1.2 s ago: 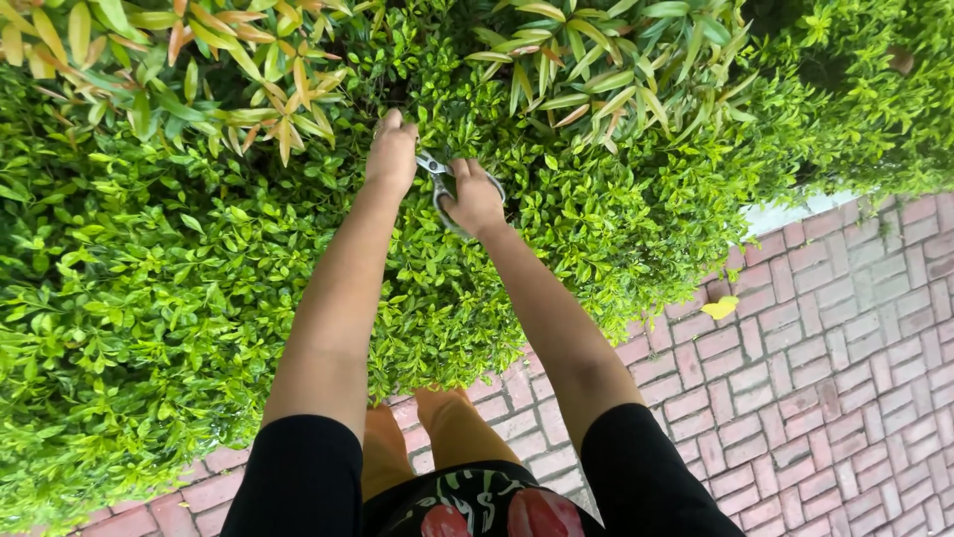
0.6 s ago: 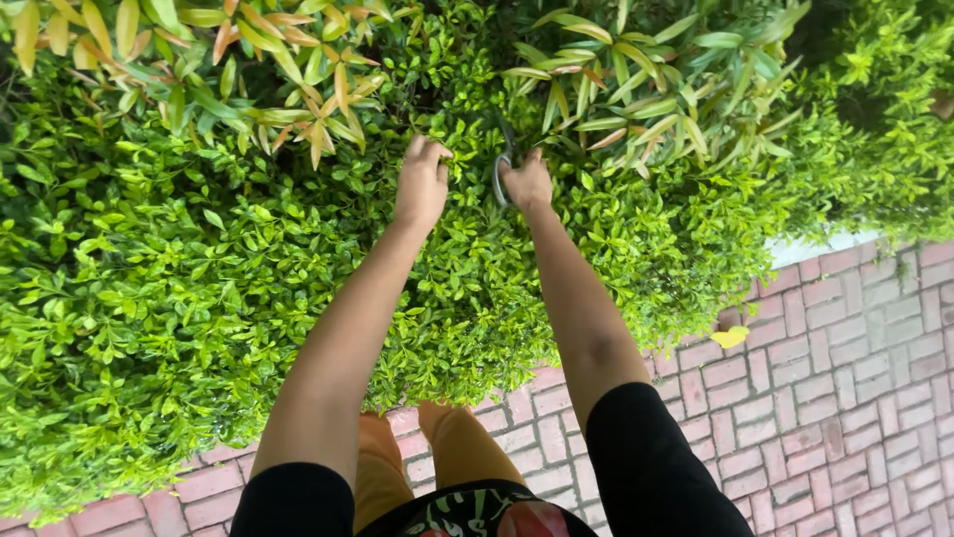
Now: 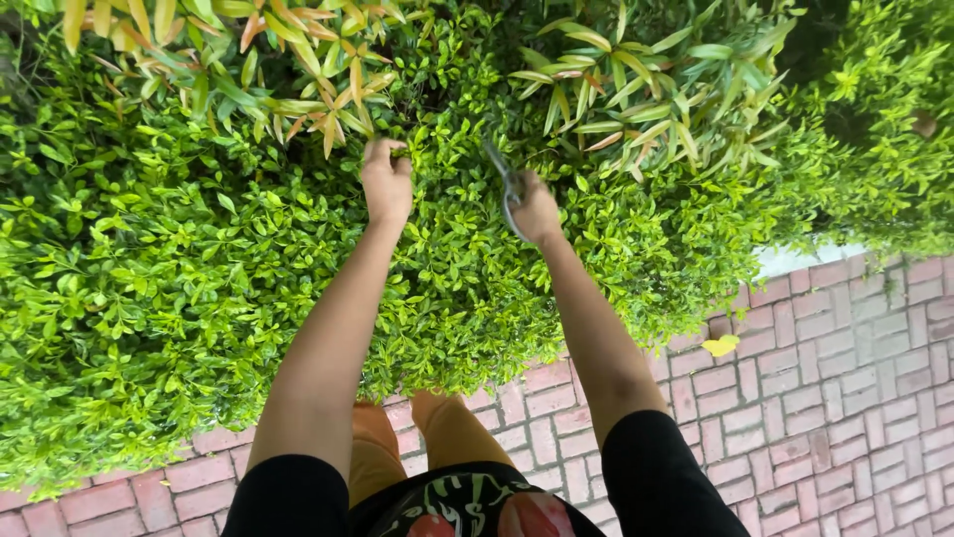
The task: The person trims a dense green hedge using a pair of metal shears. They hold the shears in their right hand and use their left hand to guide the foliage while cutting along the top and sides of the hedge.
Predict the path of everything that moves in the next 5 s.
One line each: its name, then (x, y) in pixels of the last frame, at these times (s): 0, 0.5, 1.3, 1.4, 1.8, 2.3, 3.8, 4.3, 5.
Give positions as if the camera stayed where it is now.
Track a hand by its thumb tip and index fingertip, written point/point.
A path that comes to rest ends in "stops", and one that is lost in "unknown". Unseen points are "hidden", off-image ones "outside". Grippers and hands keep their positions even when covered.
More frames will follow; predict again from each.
metal garden shears: (508, 183) (522, 181) (467, 311) (473, 315) (510, 401) (497, 403) (549, 410) (527, 397) (470, 399)
left hand: (404, 159)/(404, 147) (332, 173)/(335, 155) (424, 266)/(426, 266) (423, 267)/(426, 269) (385, 335)/(392, 333) (411, 392)/(419, 385) (482, 371)/(488, 367) (478, 376)/(482, 370) (418, 408)/(426, 399)
right hand: (513, 198)/(520, 174) (515, 200)/(524, 184) (473, 329)/(476, 301) (482, 334)/(483, 309) (500, 417)/(522, 392) (494, 414)/(505, 394) (554, 422)/(555, 401) (535, 413)/(534, 390) (483, 407)/(473, 390)

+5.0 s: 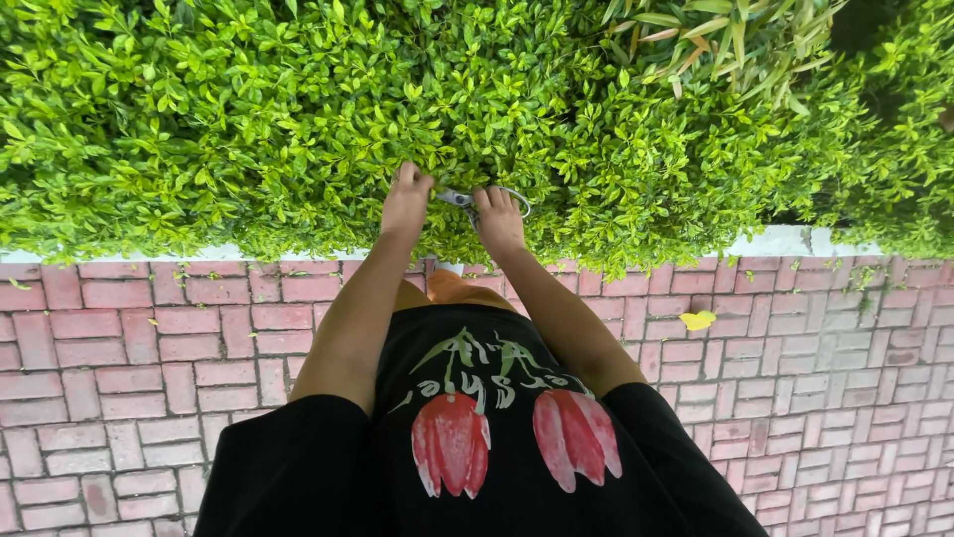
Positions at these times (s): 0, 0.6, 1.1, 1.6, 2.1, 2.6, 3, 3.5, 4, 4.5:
metal garden shears: (471, 201) (509, 230) (507, 207) (488, 194) (451, 190) (377, 181) (404, 194) (391, 176) (398, 151) (412, 204)
left hand: (419, 193)/(429, 186) (461, 222)/(447, 217) (441, 173)/(442, 163) (453, 165)/(459, 150) (328, 160)/(324, 149) (335, 168)/(331, 165) (350, 144)/(341, 139) (347, 135)/(343, 130) (363, 129)/(358, 125) (356, 154)/(339, 154)
right hand: (482, 216)/(477, 191) (517, 246)/(520, 216) (507, 228)/(517, 198) (492, 212)/(496, 185) (453, 214)/(456, 175) (391, 190)/(380, 168) (404, 217)/(410, 182) (406, 197)/(401, 167) (407, 168)/(406, 139) (411, 220)/(420, 188)

